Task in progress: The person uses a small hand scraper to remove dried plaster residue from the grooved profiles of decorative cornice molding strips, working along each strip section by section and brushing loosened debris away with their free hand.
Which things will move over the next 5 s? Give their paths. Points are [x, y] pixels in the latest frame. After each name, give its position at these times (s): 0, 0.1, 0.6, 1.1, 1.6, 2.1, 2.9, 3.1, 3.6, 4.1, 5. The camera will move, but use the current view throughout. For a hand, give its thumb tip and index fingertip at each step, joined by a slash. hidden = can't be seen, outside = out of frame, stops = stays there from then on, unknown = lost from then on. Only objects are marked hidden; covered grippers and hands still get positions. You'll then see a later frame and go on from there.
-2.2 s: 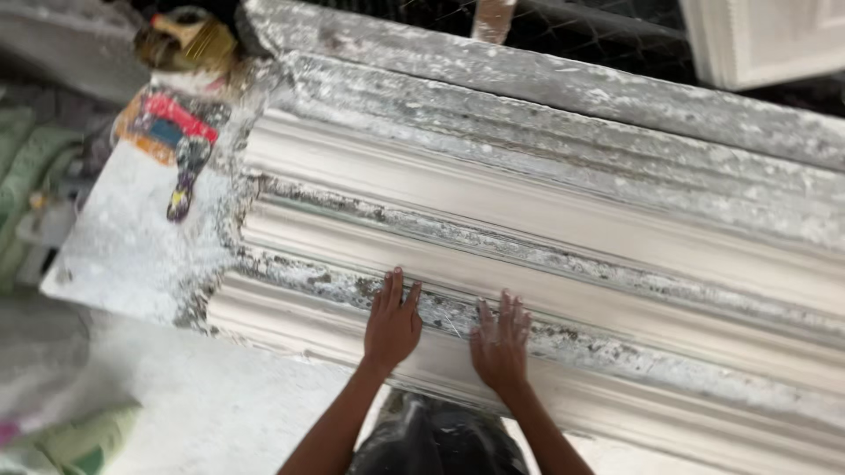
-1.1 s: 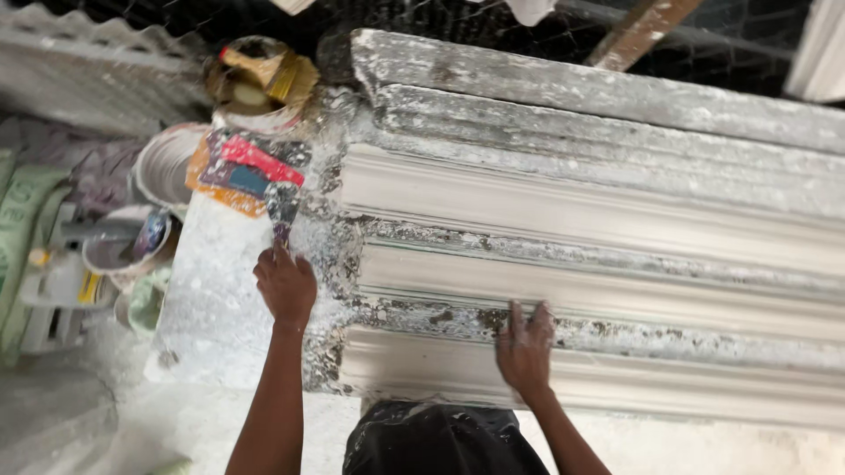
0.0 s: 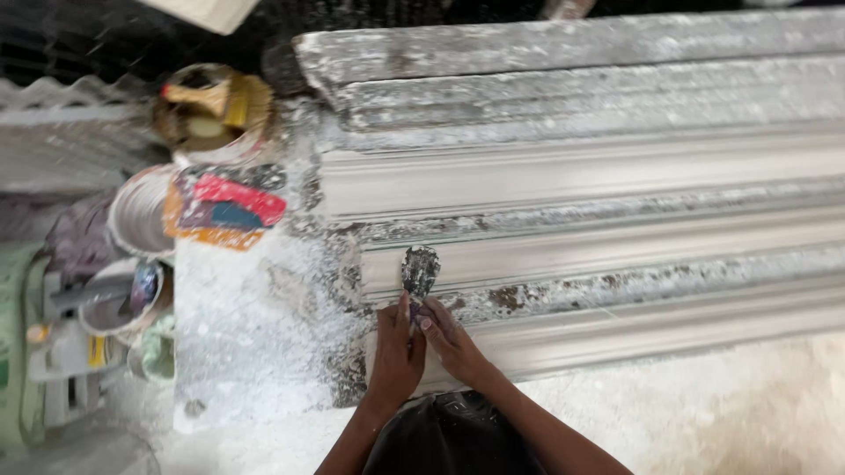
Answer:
small hand scraper with purple handle: [417, 288] [412, 288] [396, 352] [344, 269] [329, 224] [328, 212] [325, 208] [321, 218] [314, 200] [324, 190] [326, 201]
left hand: [419, 330]/[405, 293] [417, 331]/[399, 296] [402, 354]/[389, 340] [358, 287]/[349, 285] [332, 251]/[328, 244] [336, 233]/[333, 230] [335, 233]/[333, 229] [330, 240]/[323, 232] [321, 221]/[320, 219] [328, 210]/[328, 207] [335, 181]/[331, 185]
right hand: [425, 324]/[423, 302] [423, 318]/[421, 298] [419, 346]/[402, 330] [433, 304]/[425, 287] [329, 198]/[323, 186] [313, 191]/[324, 199] [346, 173]/[349, 167] stops

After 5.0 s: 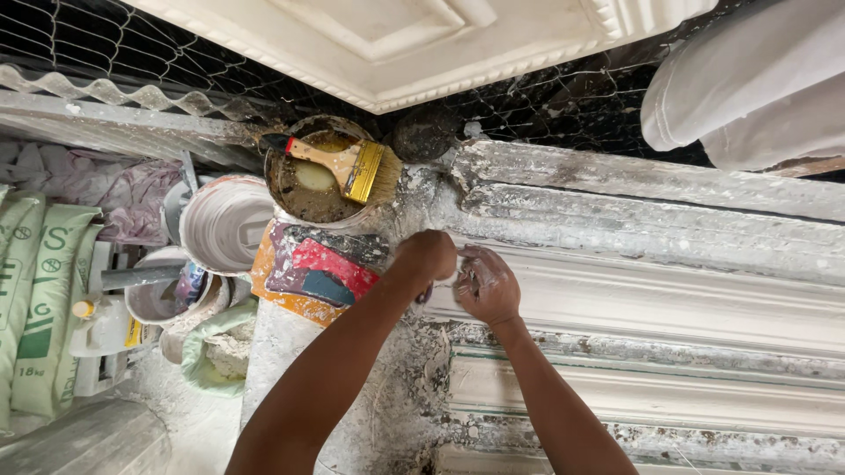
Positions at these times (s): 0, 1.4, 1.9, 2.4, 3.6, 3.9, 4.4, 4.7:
small hand scraper with purple handle: [426, 282] [314, 410] outside outside outside outside outside outside
left hand: [440, 262]/[432, 261] [311, 406]/[311, 382] outside outside outside outside outside outside/[562, 464]
right hand: [465, 276]/[464, 267] [463, 440]/[455, 431] [493, 457]/[484, 437] outside/[476, 454] outside outside outside/[525, 471] outside/[592, 463]

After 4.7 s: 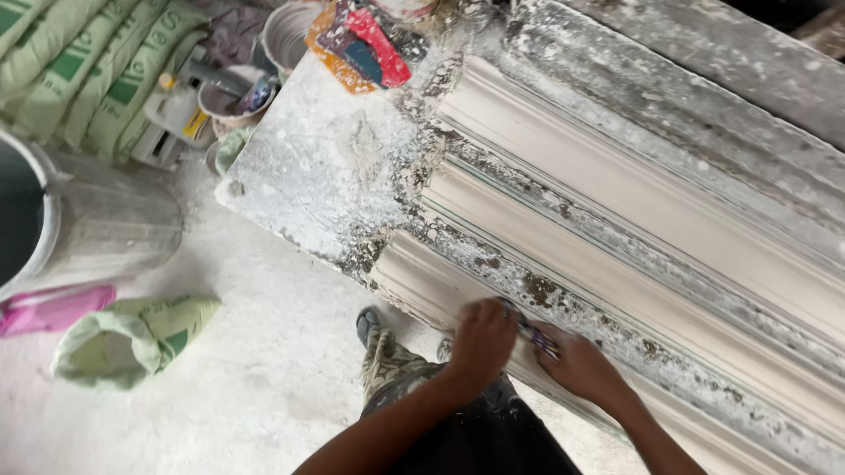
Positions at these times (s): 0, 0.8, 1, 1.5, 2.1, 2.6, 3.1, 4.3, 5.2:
small hand scraper with purple handle: [526, 329] [466, 282] [520, 317] [441, 268] [443, 267] [455, 274] [423, 254] [449, 277] [630, 381]
left hand: [497, 331]/[501, 311] [439, 304]/[445, 282] [477, 308]/[479, 295] [416, 293]/[428, 267] [406, 285]/[416, 257] [407, 286]/[415, 256] [402, 271]/[404, 246] [417, 261]/[447, 266] [608, 372]/[616, 368]
right hand: [525, 345]/[529, 322] [480, 305]/[477, 280] [512, 326]/[509, 304] [456, 290]/[454, 267] [449, 283]/[449, 260] [446, 281]/[448, 262] [428, 275]/[428, 248] [578, 398]/[644, 430] [571, 402]/[634, 432]

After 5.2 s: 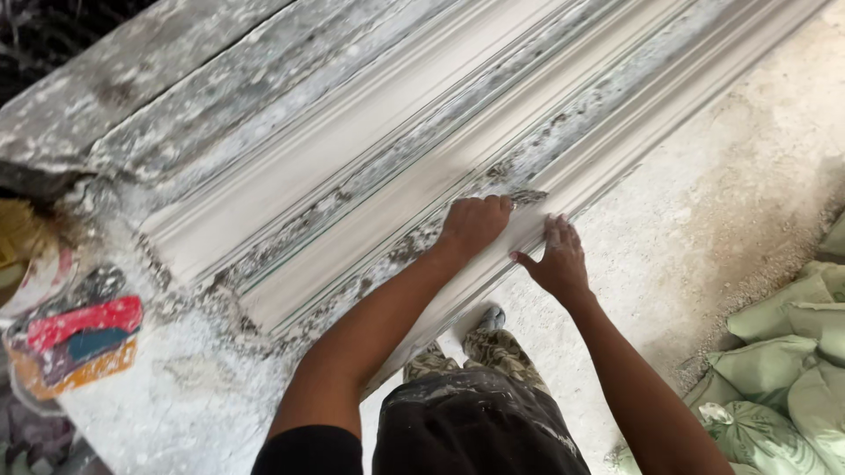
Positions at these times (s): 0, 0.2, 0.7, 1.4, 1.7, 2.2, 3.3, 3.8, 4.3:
small hand scraper with purple handle: [510, 201] [482, 221] [618, 111] [737, 23] outside outside outside outside outside
left hand: [496, 215]/[496, 206] [463, 234]/[470, 219] [602, 122]/[605, 110] [716, 39]/[721, 23] [753, 8]/outside outside outside outside outside
right hand: [511, 255]/[554, 213] [554, 229]/[584, 199] [596, 188]/[602, 178] [736, 73]/[746, 57] [770, 35]/[787, 19] outside outside stops

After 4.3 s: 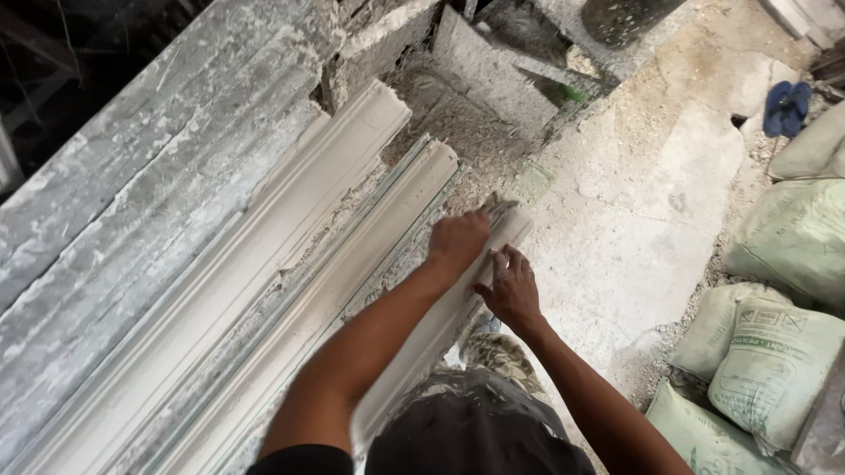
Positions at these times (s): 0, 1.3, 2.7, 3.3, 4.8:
small hand scraper with purple handle: [488, 215] [533, 219] [511, 247] outside outside
left hand: [476, 223]/[476, 220] [440, 249]/[425, 238] [504, 270]/[510, 264] outside outside
right hand: [471, 290]/[494, 250] [549, 225]/[536, 217] [521, 252]/[505, 236] outside outside

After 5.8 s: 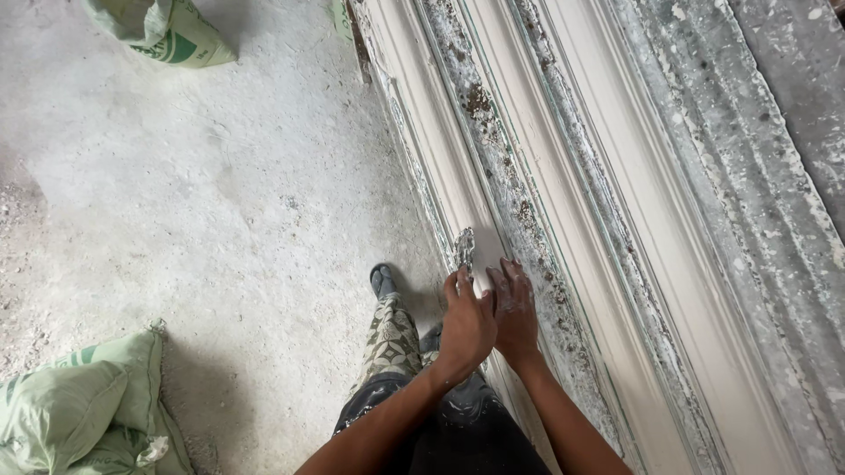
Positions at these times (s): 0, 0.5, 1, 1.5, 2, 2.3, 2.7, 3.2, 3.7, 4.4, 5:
small hand scraper with purple handle: [465, 267] [482, 287] [472, 261] [444, 189] [435, 160] [432, 149] [430, 145] [420, 118] [420, 125] [407, 101] [397, 77]
left hand: [485, 291]/[458, 267] [496, 335]/[465, 289] [488, 293]/[455, 256] [460, 218]/[427, 194] [443, 187]/[419, 162] [441, 172]/[417, 149] [435, 164]/[414, 144] [426, 146]/[406, 127] [418, 139]/[399, 121] [406, 104]/[388, 89] [398, 89]/[382, 72]
right hand: [489, 295]/[494, 270] [470, 261]/[483, 272] [463, 231]/[473, 245] [439, 165]/[452, 189] [432, 135]/[443, 155] [425, 121]/[437, 139] [427, 121]/[436, 146] [416, 99]/[431, 118] [418, 105]/[428, 129] [405, 77]/[417, 91] [400, 61]/[411, 84]

